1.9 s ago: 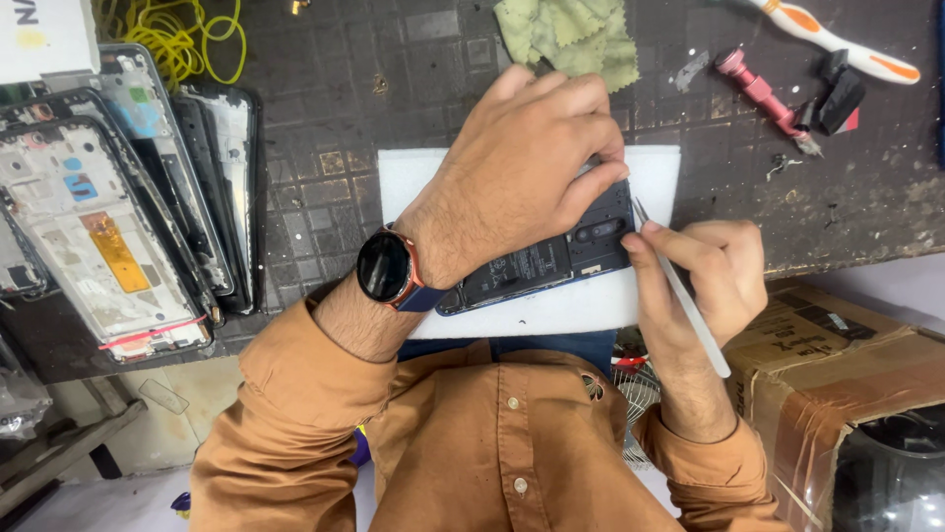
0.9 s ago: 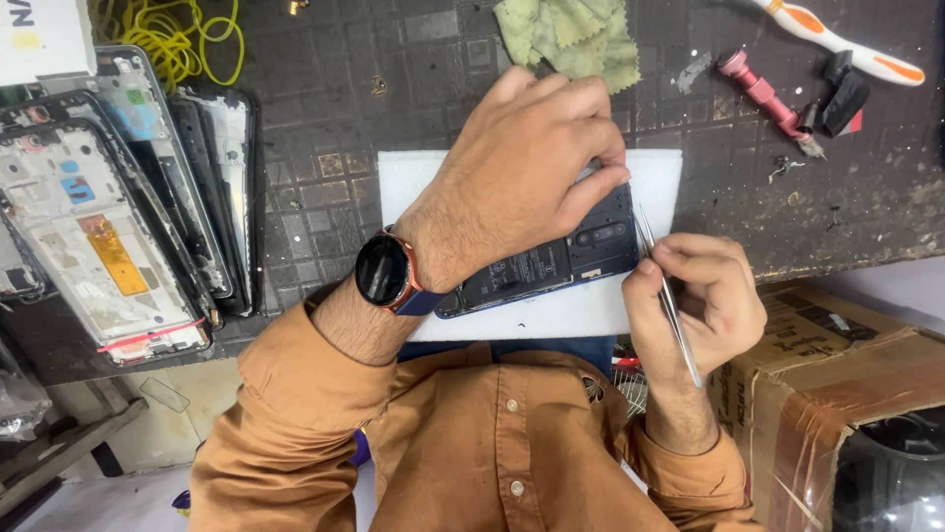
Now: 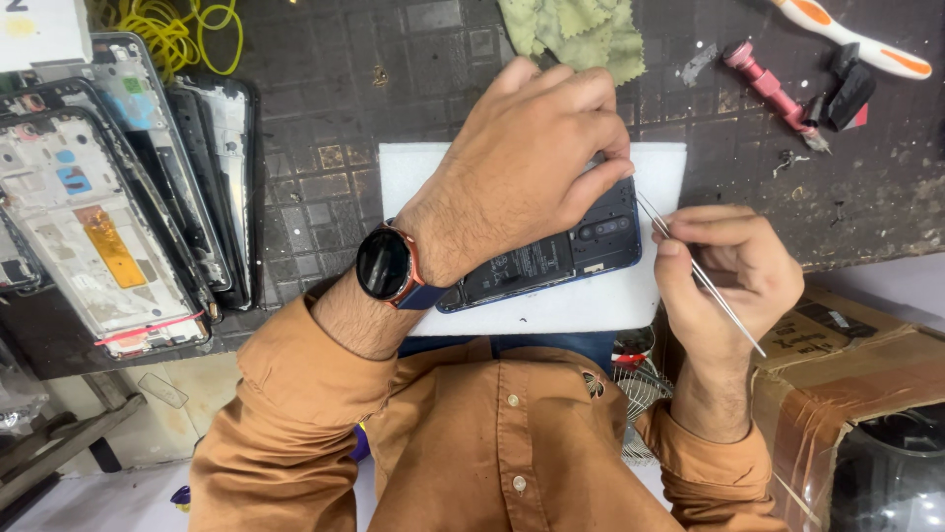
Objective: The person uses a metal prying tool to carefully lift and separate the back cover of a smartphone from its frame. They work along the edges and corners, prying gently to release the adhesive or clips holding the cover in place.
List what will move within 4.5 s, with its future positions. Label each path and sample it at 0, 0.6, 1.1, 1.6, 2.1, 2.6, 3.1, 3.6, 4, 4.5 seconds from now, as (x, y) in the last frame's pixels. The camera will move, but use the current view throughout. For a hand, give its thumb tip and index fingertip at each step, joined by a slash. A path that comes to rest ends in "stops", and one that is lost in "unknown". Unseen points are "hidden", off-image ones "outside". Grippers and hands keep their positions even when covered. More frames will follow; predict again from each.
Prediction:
metal tweezers (prying tool): (700, 275) (746, 235) (754, 229) (732, 215) (721, 203) (720, 196) (742, 200) (791, 215) (800, 218) (806, 252)
left hand: (628, 170)/(616, 159) (640, 190)/(644, 166) (644, 199)/(641, 189) (617, 218)/(642, 172) (598, 218)/(637, 171) (596, 219)/(641, 171) (656, 197)/(649, 175) (660, 139)/(617, 116) outside (619, 162)/(611, 108)
right hand: (665, 231)/(684, 237) (688, 219)/(692, 207) (728, 224)/(765, 192) (744, 223)/(747, 208) (717, 207)/(732, 200) (713, 197)/(735, 198) (717, 203)/(744, 193) (773, 215)/(801, 220) (800, 234)/(838, 211) (735, 324)/(806, 221)

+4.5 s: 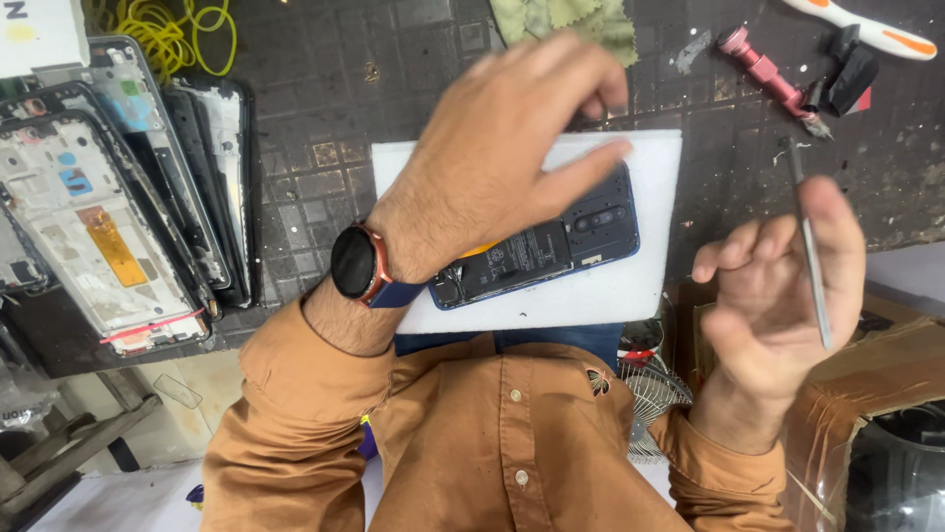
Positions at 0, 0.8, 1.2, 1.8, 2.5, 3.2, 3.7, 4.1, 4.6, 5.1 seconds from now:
metal tweezers (prying tool): (809, 244) (749, 251) (721, 266) (712, 267) (709, 270) (669, 270) (678, 263) (708, 242) (738, 237) (736, 226)
left hand: (617, 153)/(607, 99) (591, 272)/(608, 135) (586, 274)/(597, 143) (594, 273)/(595, 156) (602, 258)/(591, 166) (592, 264)/(603, 161) (594, 259)/(606, 160) (593, 263)/(602, 163) stops
right hand: (736, 317)/(810, 212) (715, 237)/(722, 236) (696, 258)/(723, 244) (679, 234)/(722, 261) (677, 236)/(718, 262) (643, 229)/(669, 256) (648, 211)/(678, 242) (667, 201)/(696, 227) (689, 202)/(712, 221) (691, 196)/(702, 209)

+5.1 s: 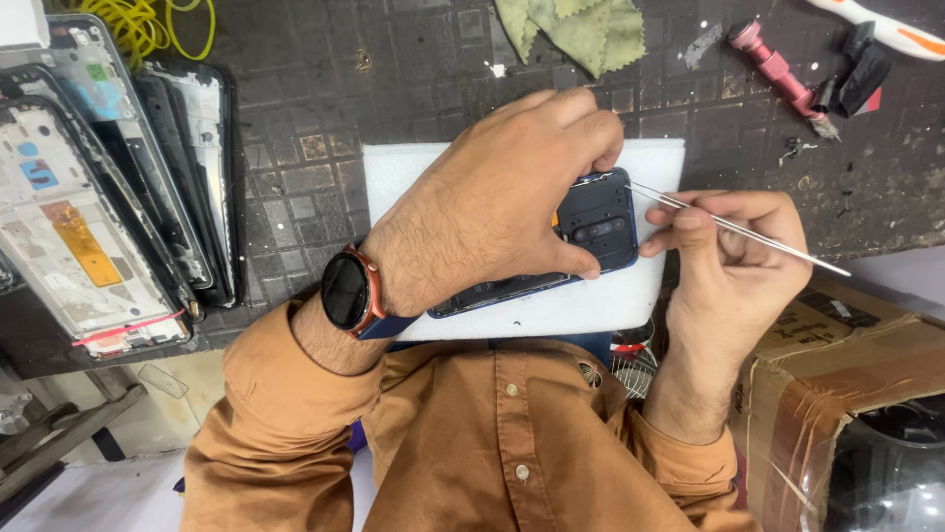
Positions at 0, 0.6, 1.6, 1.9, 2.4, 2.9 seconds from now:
metal tweezers (prying tool): (737, 229) (755, 207) (720, 184) (725, 185) (711, 180) (703, 184)
left hand: (589, 271)/(599, 165) (642, 196)/(633, 184) (635, 263)/(652, 153) (627, 283)/(655, 148) (625, 270)/(651, 147) (626, 268)/(652, 149)
right hand: (691, 197)/(702, 210) (696, 180)/(703, 197) (736, 169)/(733, 173) (694, 196)/(735, 179) (683, 182)/(724, 173) (669, 183)/(714, 179)

